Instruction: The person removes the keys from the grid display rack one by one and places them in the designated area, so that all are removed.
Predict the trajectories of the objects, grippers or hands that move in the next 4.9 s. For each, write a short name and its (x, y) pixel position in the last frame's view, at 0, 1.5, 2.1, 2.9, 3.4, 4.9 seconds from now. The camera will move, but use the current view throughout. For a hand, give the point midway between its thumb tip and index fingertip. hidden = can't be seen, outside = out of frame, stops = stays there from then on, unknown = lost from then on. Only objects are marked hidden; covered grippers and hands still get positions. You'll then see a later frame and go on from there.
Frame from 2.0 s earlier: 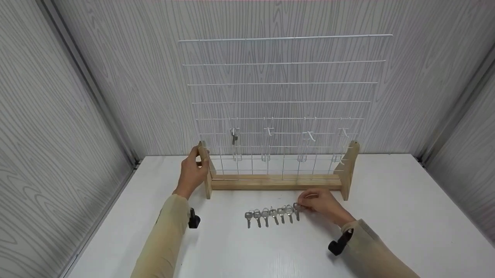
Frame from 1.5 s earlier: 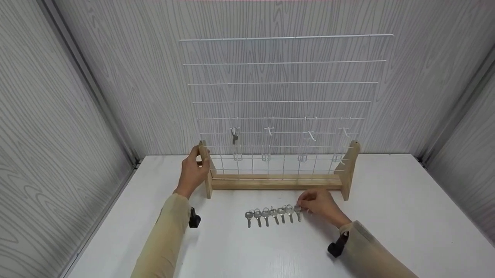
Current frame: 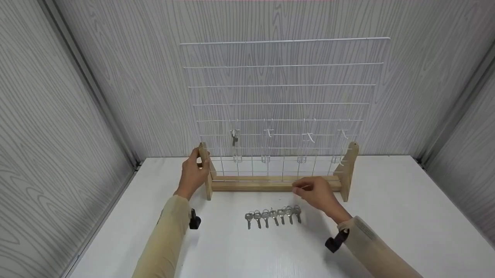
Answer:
right hand: (290, 184) (247, 149) (235, 132) (231, 127) (232, 128) (234, 134)

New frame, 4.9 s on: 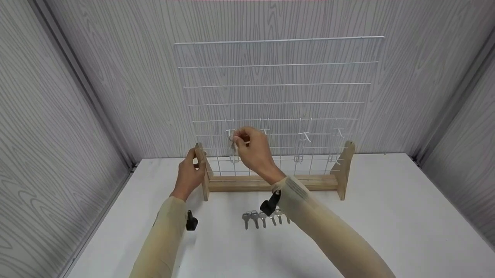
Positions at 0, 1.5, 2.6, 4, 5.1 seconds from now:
silver key with ring: (233, 143) (263, 170) (289, 189) (303, 211) (304, 213)
right hand: (230, 134) (261, 158) (288, 177) (299, 198) (299, 201)

